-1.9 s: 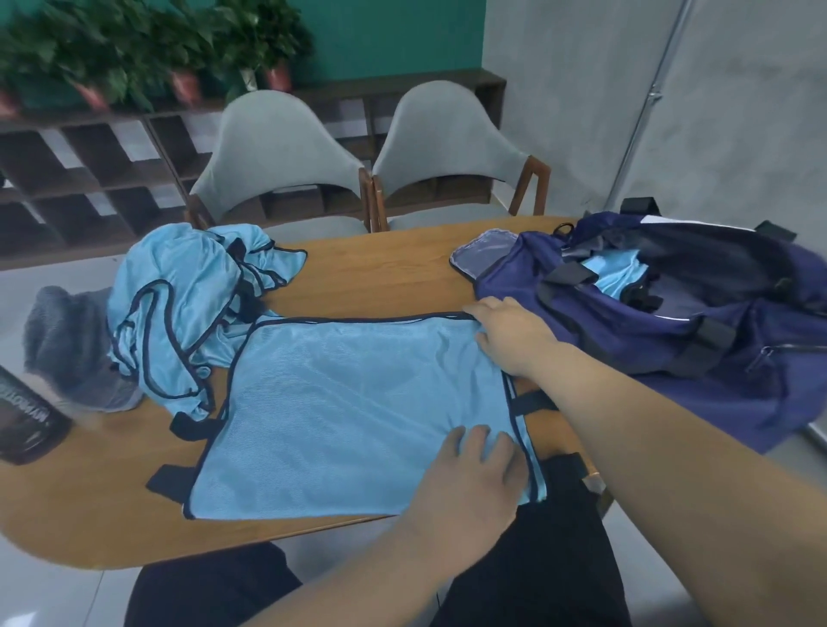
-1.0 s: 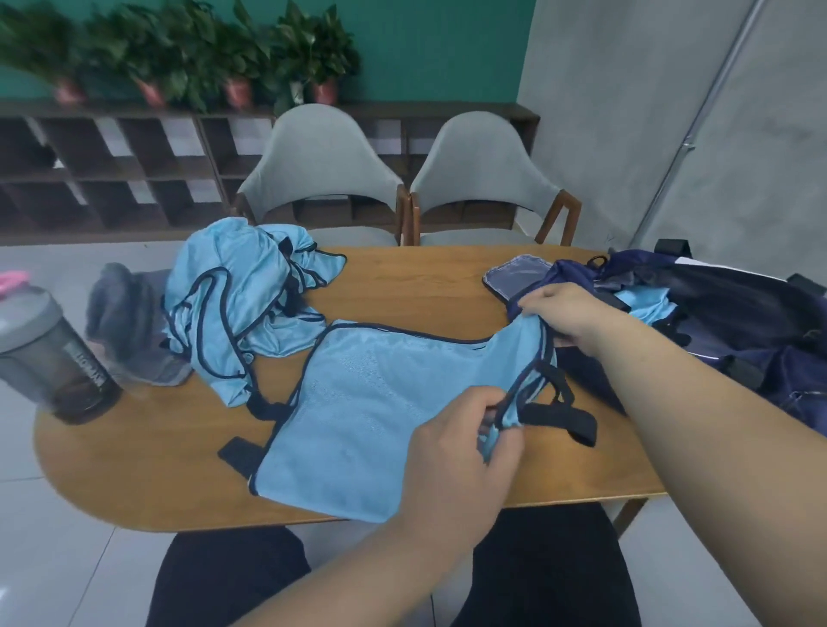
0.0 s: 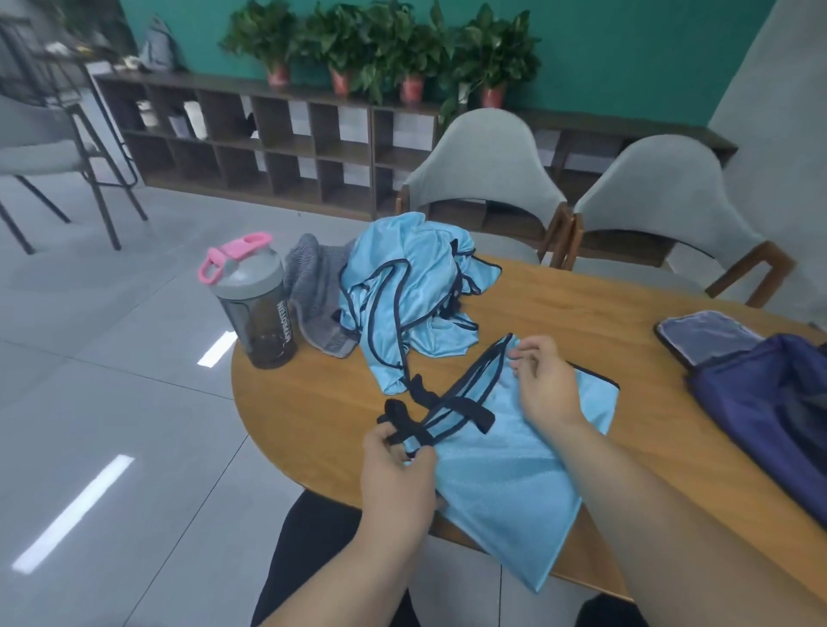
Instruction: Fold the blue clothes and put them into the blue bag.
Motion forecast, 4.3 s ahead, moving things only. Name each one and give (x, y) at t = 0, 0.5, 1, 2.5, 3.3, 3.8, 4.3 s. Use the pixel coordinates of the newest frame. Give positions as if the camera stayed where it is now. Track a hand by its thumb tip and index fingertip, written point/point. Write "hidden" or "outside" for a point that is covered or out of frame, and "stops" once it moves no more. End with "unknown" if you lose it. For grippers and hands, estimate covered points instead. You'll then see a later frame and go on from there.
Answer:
light blue sports vest with black trim: (504, 459) (569, 459) (585, 461) (588, 466) (564, 434) (579, 437) (565, 435)
left hand: (424, 447)/(402, 425) (474, 396)/(477, 376) (501, 400)/(502, 391) (556, 472)/(551, 403) (564, 434)/(524, 370) (558, 426)/(534, 366) (717, 561)/(684, 505)
right hand: (528, 360)/(520, 350) (622, 402)/(609, 388) (631, 409)/(621, 392) (574, 385)/(555, 349) (601, 414)/(601, 378) (649, 417)/(653, 386) (668, 415)/(679, 404)

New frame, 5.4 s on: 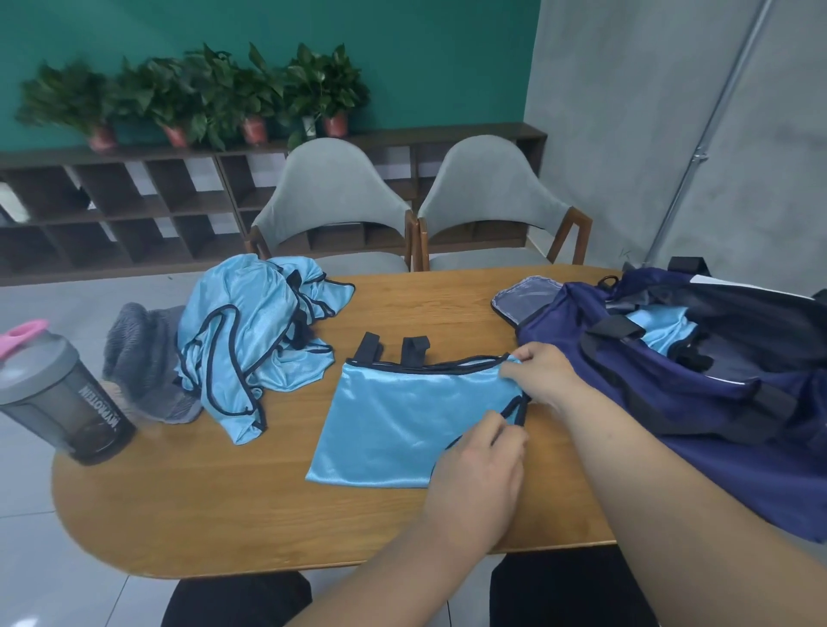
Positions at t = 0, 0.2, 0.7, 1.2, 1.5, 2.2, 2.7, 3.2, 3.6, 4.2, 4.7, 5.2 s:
light blue sports vest with black trim: (416, 419) (401, 424) (364, 426) (349, 426) (351, 426) (373, 423) (367, 423) (362, 418) (360, 415) (362, 418) (380, 403) (397, 389)
left hand: (521, 450)/(521, 446) (480, 436)/(485, 438) (334, 443)/(333, 440) (325, 476)/(318, 472) (309, 452)/(309, 451) (333, 395)/(318, 355) (333, 402)/(308, 346) (341, 375)/(319, 343) (314, 366)/(310, 352) (346, 420)/(324, 381) (351, 411)/(336, 364) (377, 426)/(381, 394)
right hand: (502, 369)/(508, 366) (479, 358)/(482, 350) (379, 355)/(397, 343) (338, 369)/(352, 355) (346, 385)/(336, 378) (396, 347)/(372, 348) (369, 351)/(364, 342) (366, 402)/(339, 359) (354, 421)/(363, 380) (371, 430)/(375, 386) (395, 449)/(394, 390) (420, 445)/(430, 429)

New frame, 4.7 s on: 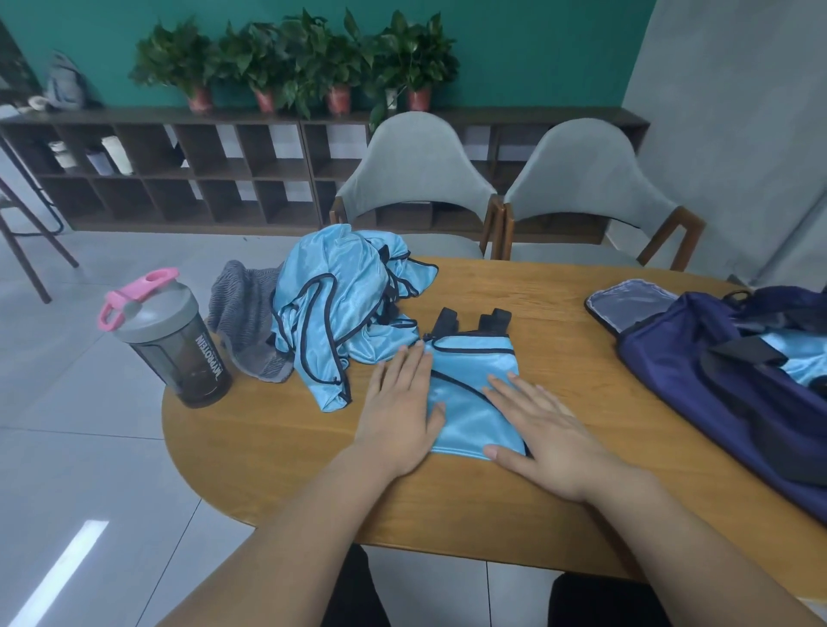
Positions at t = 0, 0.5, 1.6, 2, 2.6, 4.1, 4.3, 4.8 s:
light blue sports vest with black trim: (472, 394) (491, 382) (490, 394) (486, 416) (498, 419) (513, 424) (517, 417) (547, 416)
left hand: (441, 398)/(428, 347) (469, 417)/(473, 385) (454, 361)/(453, 351) (446, 379)/(449, 379) (483, 418)/(485, 393) (460, 381)/(443, 390) (463, 386)/(452, 399) (555, 392)/(543, 409)
right hand: (488, 445)/(486, 382) (513, 445)/(523, 429) (527, 371)/(522, 354) (519, 386)/(511, 393) (519, 389)/(509, 389) (527, 385)/(529, 392) (550, 391)/(547, 401) (584, 410)/(576, 414)

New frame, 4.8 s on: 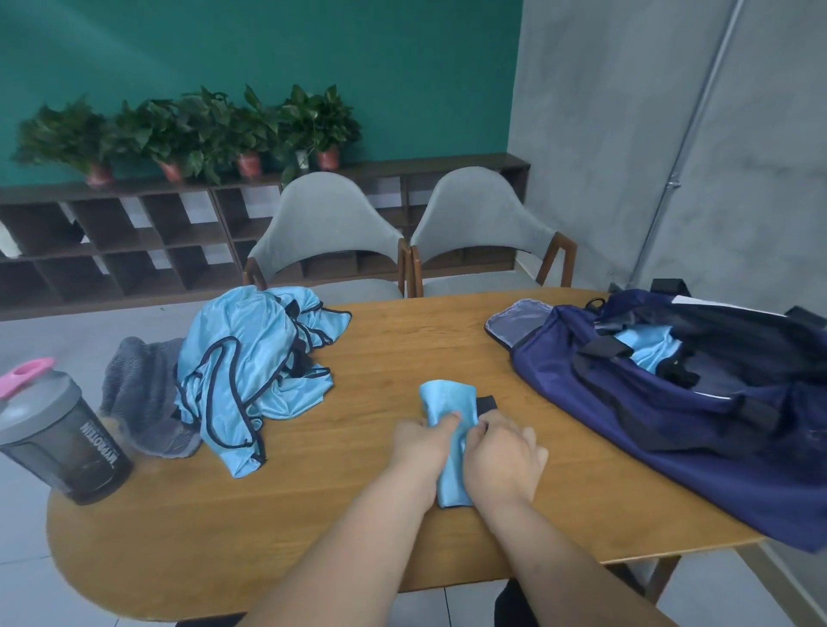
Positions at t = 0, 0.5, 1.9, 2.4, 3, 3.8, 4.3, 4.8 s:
light blue sports vest with black trim: (452, 437) (532, 387) (644, 346) (641, 340) (635, 334) (613, 341) (631, 339) (631, 339)
navy blue duffel bag: (678, 394) (678, 394) (719, 390) (728, 385) (720, 387) (721, 380) (544, 367) (544, 367)
left hand: (454, 413)/(447, 431) (524, 354)/(525, 360) (607, 366)/(613, 361) (622, 363)/(638, 358) (616, 367)/(630, 358) (580, 347)/(585, 307) (430, 357)/(424, 316) (270, 401)/(231, 357)
right hand: (484, 424)/(478, 429) (558, 367)/(584, 346) (670, 364)/(690, 353) (657, 363)/(670, 362) (659, 323)/(663, 303) (624, 336)/(617, 318) (456, 331)/(457, 320) (306, 390)/(298, 350)

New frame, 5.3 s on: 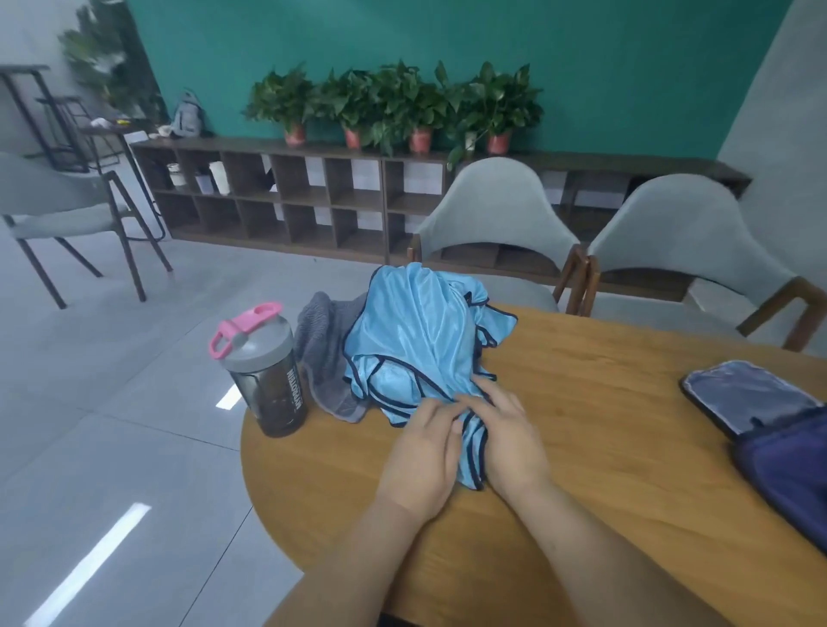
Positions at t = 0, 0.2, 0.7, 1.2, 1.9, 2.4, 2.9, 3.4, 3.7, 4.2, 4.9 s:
light blue sports vest with black trim: (420, 349) (424, 345) (459, 345) (586, 378) (608, 398) (571, 446) (579, 440) (590, 437) stops
left hand: (455, 421)/(462, 406) (404, 413)/(382, 379) (413, 424)/(415, 395) (531, 312)/(544, 299) (595, 148)/(591, 148) (592, 471)/(583, 454) (546, 452)/(529, 425) (534, 461)/(531, 443) (509, 428)/(513, 433) (513, 432)/(497, 405) (521, 469)/(527, 463)
right hand: (488, 429)/(457, 387) (496, 424)/(491, 389) (612, 423)/(595, 402) outside outside (592, 465)/(588, 440) (562, 517)/(556, 468) (606, 462)/(611, 478) (605, 456)/(611, 446) (587, 463)/(590, 485) (577, 485)/(585, 467)

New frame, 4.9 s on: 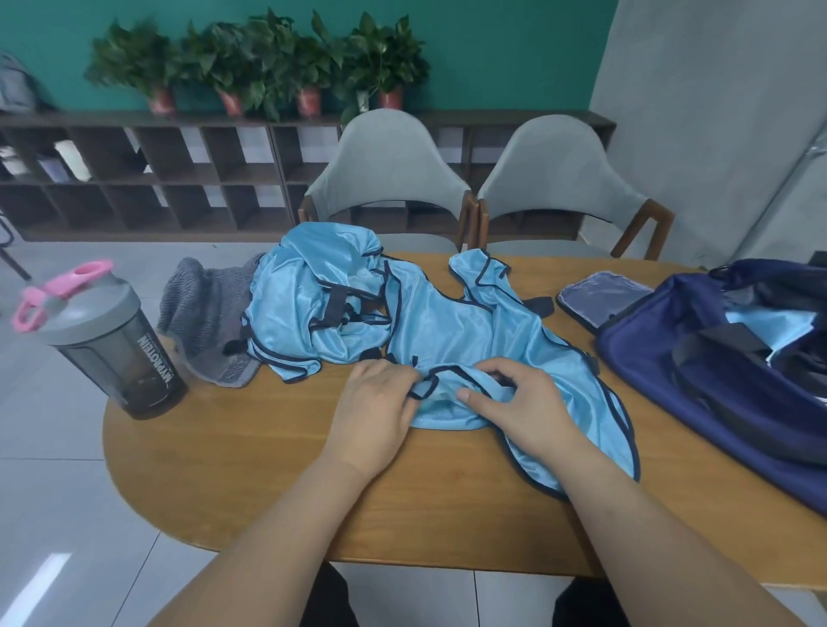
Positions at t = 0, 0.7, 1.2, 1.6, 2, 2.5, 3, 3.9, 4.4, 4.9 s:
light blue sports vest with black trim: (488, 359) (474, 346) (484, 354) (484, 354) (476, 353) (474, 352) (469, 350) (471, 356) (472, 357) (480, 335)
left hand: (411, 392)/(417, 385) (369, 363)/(380, 351) (401, 376)/(402, 371) (376, 359)/(380, 359) (371, 354)/(375, 358) (361, 350)/(365, 356) (362, 351)/(366, 364) (368, 352)/(371, 361) (365, 358)/(366, 349) (362, 309)/(371, 302)
right hand: (460, 394)/(467, 376) (581, 373)/(586, 345) (586, 369)/(594, 352) (601, 361)/(608, 344) (583, 382)/(565, 377) (567, 394)/(563, 378) (592, 370)/(598, 351) (609, 363)/(596, 358) (569, 444)/(551, 414) (621, 322)/(612, 309)

